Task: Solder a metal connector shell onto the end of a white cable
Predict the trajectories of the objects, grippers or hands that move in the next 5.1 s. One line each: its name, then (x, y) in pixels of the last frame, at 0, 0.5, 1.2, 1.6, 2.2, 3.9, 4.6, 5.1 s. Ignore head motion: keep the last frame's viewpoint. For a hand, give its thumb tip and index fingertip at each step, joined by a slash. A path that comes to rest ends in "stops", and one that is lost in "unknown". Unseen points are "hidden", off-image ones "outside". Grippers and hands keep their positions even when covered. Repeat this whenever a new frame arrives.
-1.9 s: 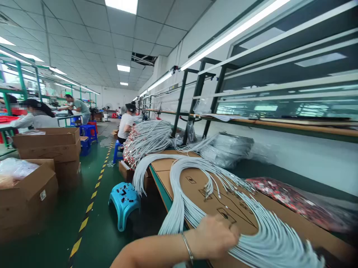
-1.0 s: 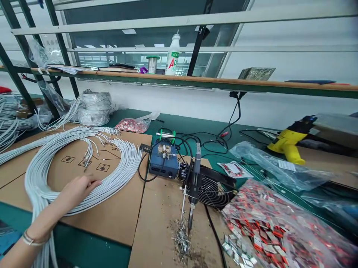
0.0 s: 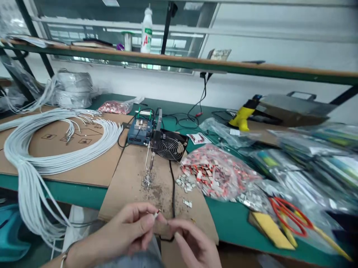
white cable: (84, 224) (89, 237) (78, 242) (80, 242) (87, 243) hidden (116, 188) (115, 188)
metal connector shell: hidden hidden hidden hidden hidden hidden (188, 173) (154, 178)
left hand: (158, 214)/(160, 227) (148, 229)/(140, 243) (142, 232)/(137, 256) (146, 237)/(142, 264) (143, 234)/(141, 256) unknown
right hand: (174, 232)/(165, 230) (149, 214)/(154, 229) (143, 241)/(140, 243) (147, 247)/(143, 251) (151, 244)/(151, 244) (202, 177)/(201, 177) (193, 174)/(191, 177) (152, 177)/(152, 177)

